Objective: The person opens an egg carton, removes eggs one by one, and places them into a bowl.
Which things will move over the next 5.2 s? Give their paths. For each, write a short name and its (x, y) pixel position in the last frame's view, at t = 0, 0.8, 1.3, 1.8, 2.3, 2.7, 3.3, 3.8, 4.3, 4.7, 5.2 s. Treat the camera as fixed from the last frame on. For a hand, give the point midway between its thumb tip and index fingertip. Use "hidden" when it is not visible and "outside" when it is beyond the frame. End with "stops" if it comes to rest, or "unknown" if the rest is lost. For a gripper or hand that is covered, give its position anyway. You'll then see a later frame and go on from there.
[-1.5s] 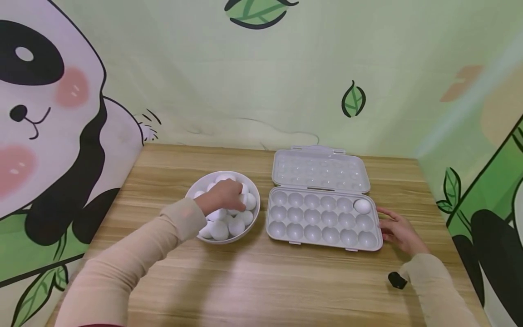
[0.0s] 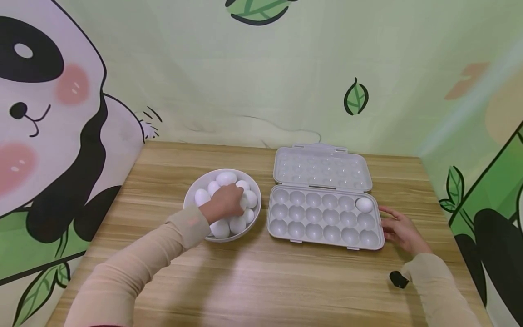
white egg: (364, 204) (364, 204) (364, 204) (364, 204) (364, 204) (364, 204) (365, 205) (366, 204) (361, 196) (341, 176) (281, 174)
left hand: (238, 202) (236, 204) (237, 201) (296, 188) (345, 198) (355, 200) (356, 201) (356, 201) (353, 194) (335, 177) (280, 174)

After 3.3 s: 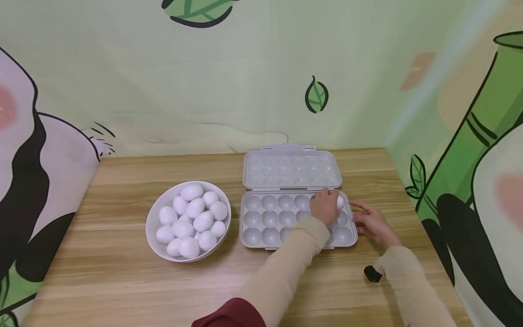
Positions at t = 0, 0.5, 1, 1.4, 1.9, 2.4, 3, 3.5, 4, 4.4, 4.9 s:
white egg: (337, 202) (338, 200) (332, 194) (310, 177) (248, 181) (198, 185) (177, 205) stops
left hand: (328, 198) (328, 199) (324, 193) (304, 179) (248, 182) (202, 186) (181, 199) (181, 199) (181, 200) stops

